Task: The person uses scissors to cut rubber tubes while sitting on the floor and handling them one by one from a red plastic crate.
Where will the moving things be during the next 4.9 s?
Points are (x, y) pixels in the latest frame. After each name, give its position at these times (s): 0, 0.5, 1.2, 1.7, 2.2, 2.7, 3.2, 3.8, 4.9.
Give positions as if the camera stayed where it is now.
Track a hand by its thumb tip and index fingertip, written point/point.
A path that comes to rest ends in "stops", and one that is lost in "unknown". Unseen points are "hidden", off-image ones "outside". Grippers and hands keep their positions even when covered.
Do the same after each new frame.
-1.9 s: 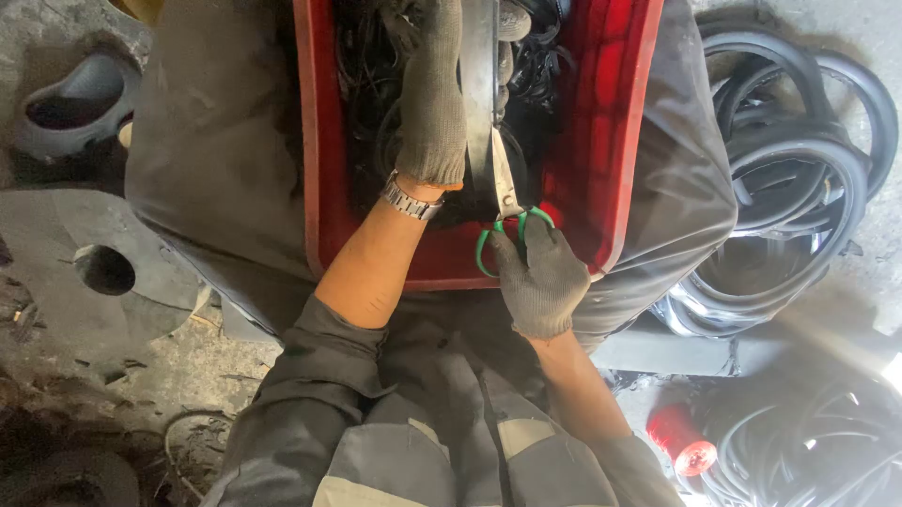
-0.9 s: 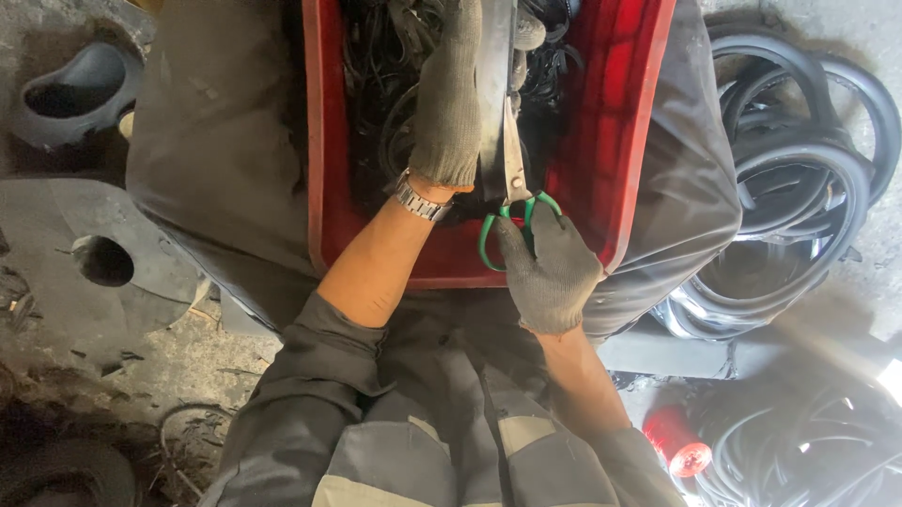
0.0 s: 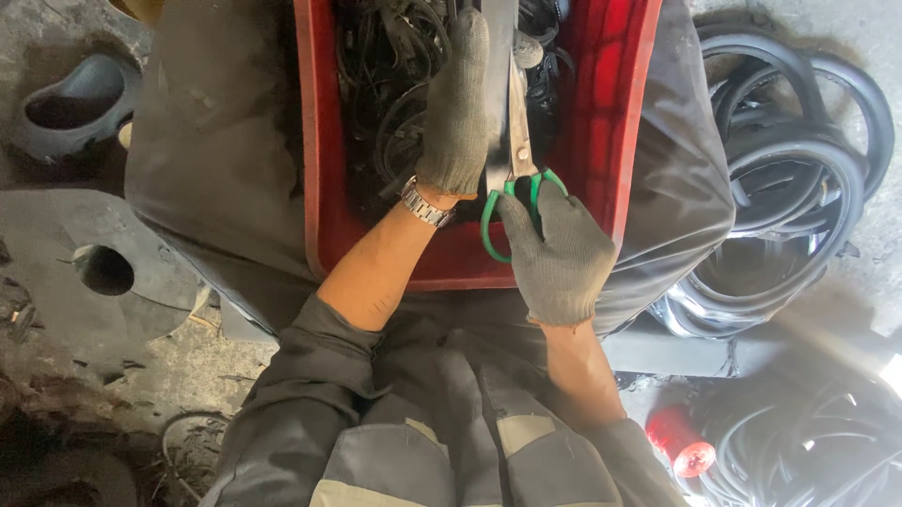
green-handled scissors: (521, 163) (616, 107) (752, 119) (871, 276) (850, 295) (857, 325) (688, 270) outside (731, 222)
black rubber ring: (496, 70) (510, 60) (606, 47) (696, 144) (697, 176) (720, 188) (622, 156) (836, 453) hidden
left hand: (466, 56)/(508, 55) (486, 45)/(539, 72) outside (482, 41)/(481, 38) (497, 97)/(508, 73) (531, 136)/(546, 139) (521, 75)/(507, 76) (541, 61)/(538, 77) (555, 79)/(549, 100)
right hand: (504, 199)/(529, 184) (596, 140)/(606, 119) (721, 132)/(728, 122) (846, 243)/(856, 235) (832, 269)/(834, 259) (806, 267)/(805, 257) (674, 265)/(671, 266) outside/(834, 500) (718, 222)/(719, 234)

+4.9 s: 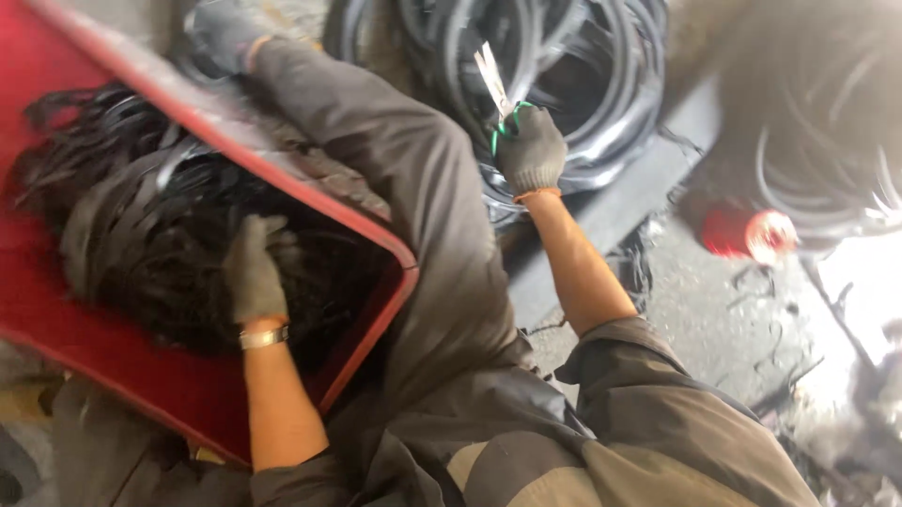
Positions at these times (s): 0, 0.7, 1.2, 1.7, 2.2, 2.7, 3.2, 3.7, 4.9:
green-handled scissors: (505, 110) (578, 25) (749, 29) (487, 176) (332, 269) (351, 202) (423, 168) (437, 210) (486, 137)
black rubber ring with ragged edge: hidden hidden (531, 12) (252, 241) (107, 345) (249, 276) (298, 222) (255, 268) (386, 186)
left hand: (252, 222)/(279, 223) (261, 226)/(287, 228) (226, 276)/(270, 227) (56, 313)/(68, 209) (142, 306)/(94, 271) (204, 277)/(204, 279) (95, 352)/(150, 237) (113, 313)/(135, 262) (304, 287)/(303, 272)
right hand: (495, 123)/(512, 124) (599, 46)/(589, 38) (737, 102)/(737, 77) (462, 192)/(448, 166) (314, 326)/(285, 297) (322, 239)/(322, 232) (405, 197)/(394, 177) (441, 237)/(407, 206) (374, 156)/(357, 153)

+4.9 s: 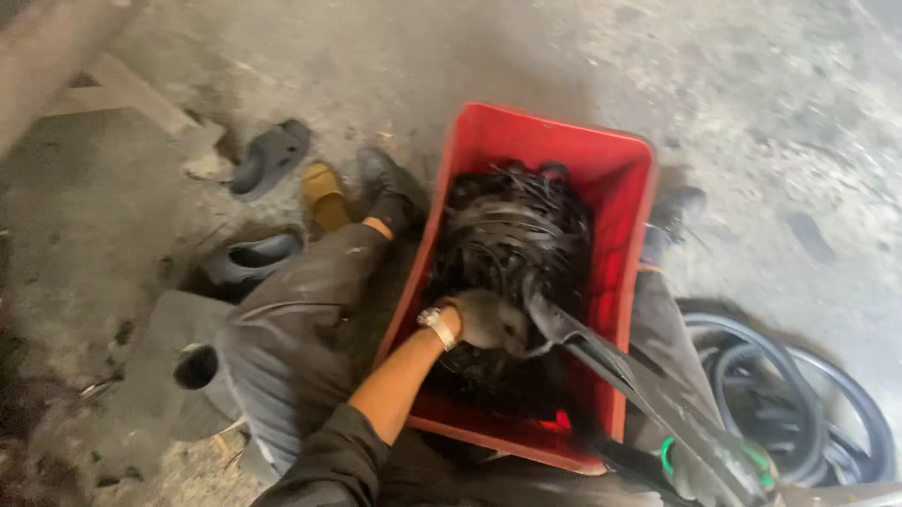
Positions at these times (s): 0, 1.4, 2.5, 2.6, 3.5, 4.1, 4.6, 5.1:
green-handled scissors: (754, 486) (730, 398) (712, 459) (769, 490) outside outside outside (788, 348)
black rubber ring with ragged edge: (641, 401) (612, 316) (599, 361) (640, 368) (782, 414) (803, 457) (801, 478) (614, 281)
left hand: (510, 353)/(510, 344) (518, 352)/(532, 329) (512, 286)/(498, 280) (493, 280)/(477, 279) (547, 270)/(556, 234) (701, 303)/(717, 235) (719, 335)/(735, 315) (563, 200)/(564, 202)
right hand: (674, 390)/(654, 370) (680, 408)/(657, 368) (689, 448)/(687, 423) (726, 486)/(708, 447) (792, 456)/(782, 430) outside (898, 499)/(895, 466) (759, 328)/(749, 318)

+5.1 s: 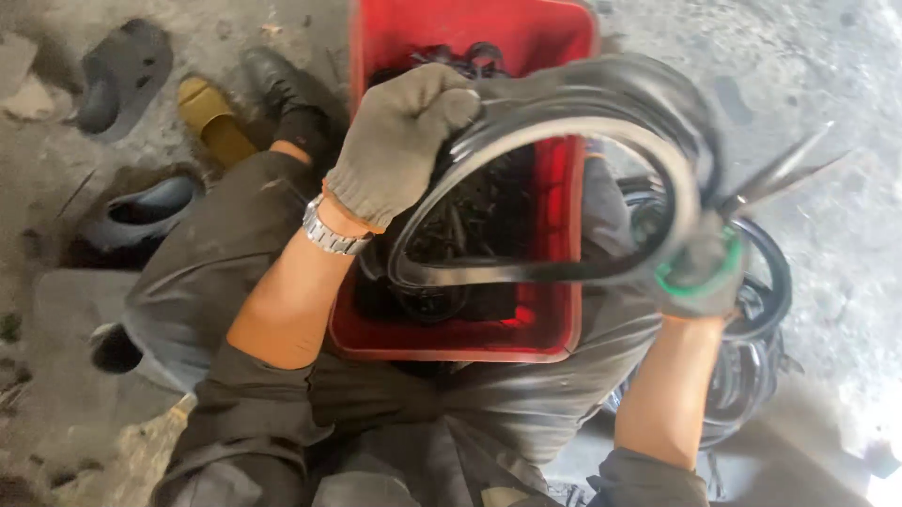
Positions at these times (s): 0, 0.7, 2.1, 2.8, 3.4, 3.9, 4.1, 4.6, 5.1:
green-handled scissors: (726, 211) (551, 243) (708, 395) (599, 287) (812, 470) (796, 443) (708, 377) (622, 312) (776, 410)
black rubber ring with ragged edge: (550, 183) (482, 203) (577, 290) (526, 277) (640, 333) (631, 306) (576, 242) (526, 244) (623, 285)
left hand: (474, 98)/(476, 100) (513, 188)/(508, 199) (538, 178)/(533, 158) (568, 272)/(542, 258) (418, 100)/(391, 114) (542, 166)/(551, 172) (513, 93)/(517, 105) (510, 102)/(516, 112) unknown
right hand: (698, 198)/(687, 190) (508, 250)/(514, 237) (686, 342)/(662, 309) (581, 313)/(542, 298) (758, 398)/(739, 372) (744, 378)/(730, 352) (716, 350)/(704, 326) (627, 317)/(614, 293) (746, 371)/(736, 338)

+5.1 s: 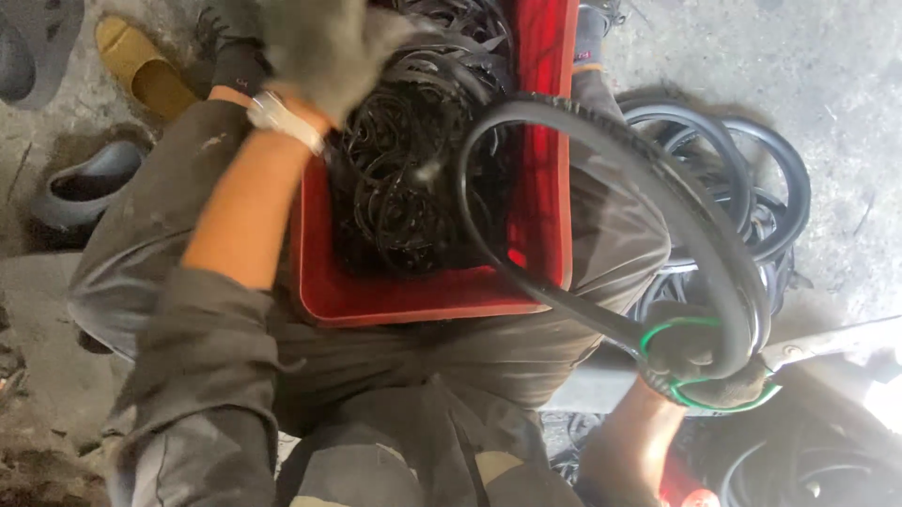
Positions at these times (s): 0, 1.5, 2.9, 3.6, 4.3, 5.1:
green-handled scissors: (761, 363) (524, 196) (507, 245) (479, 240) (482, 232) (476, 205)
black rubber ring with ragged edge: (613, 232) (408, 83) (399, 103) (410, 113) (417, 121) (418, 121)
right hand: (735, 324)/(729, 289) (482, 199)/(483, 181) (488, 276)/(512, 262) (465, 271)/(487, 257) (467, 259)/(496, 251) (460, 232)/(487, 225)

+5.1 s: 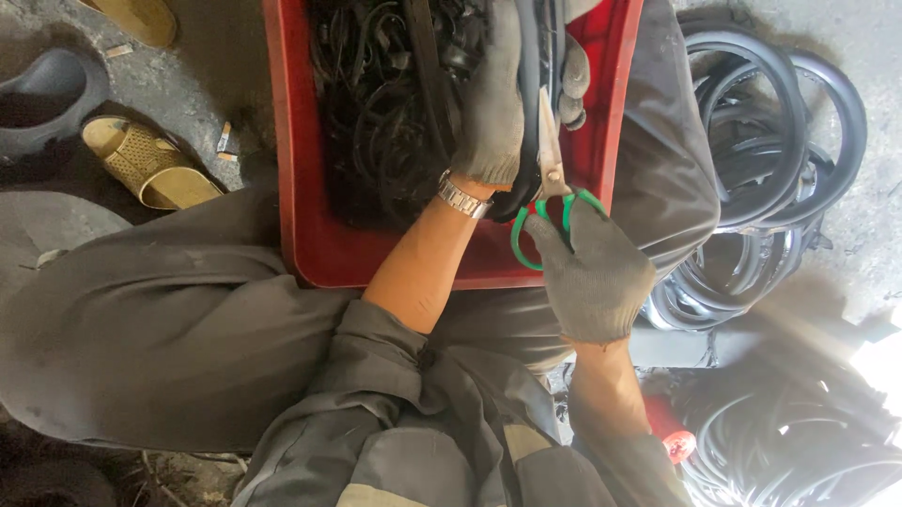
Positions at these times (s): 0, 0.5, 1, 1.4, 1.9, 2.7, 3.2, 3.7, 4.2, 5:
green-handled scissors: (554, 186) (554, 207) (558, 199) (542, 194) (523, 180) (523, 190) (527, 200) (527, 191) (516, 225) (520, 233)
black rubber ring with ragged edge: (496, 77) (496, 75) (490, 70) (491, 66) (467, 56) (436, 28) (456, 40) (458, 7) (453, 72) (451, 38)
left hand: outside/(571, 21) (491, 2)/outside outside/(552, 24) outside/(545, 20) outside (452, 7)/(550, 26) (466, 16)/(558, 38) (463, 10)/(559, 35) (449, 42)/(538, 65) (442, 34)/(532, 42)
right hand: (534, 218)/(564, 210) (533, 230)/(562, 207) (543, 227)/(570, 199) (523, 226)/(565, 195) (508, 219)/(539, 204) (511, 229)/(535, 210) (516, 240)/(539, 226) (511, 240)/(538, 229) (509, 257)/(528, 239) (513, 272)/(537, 259)

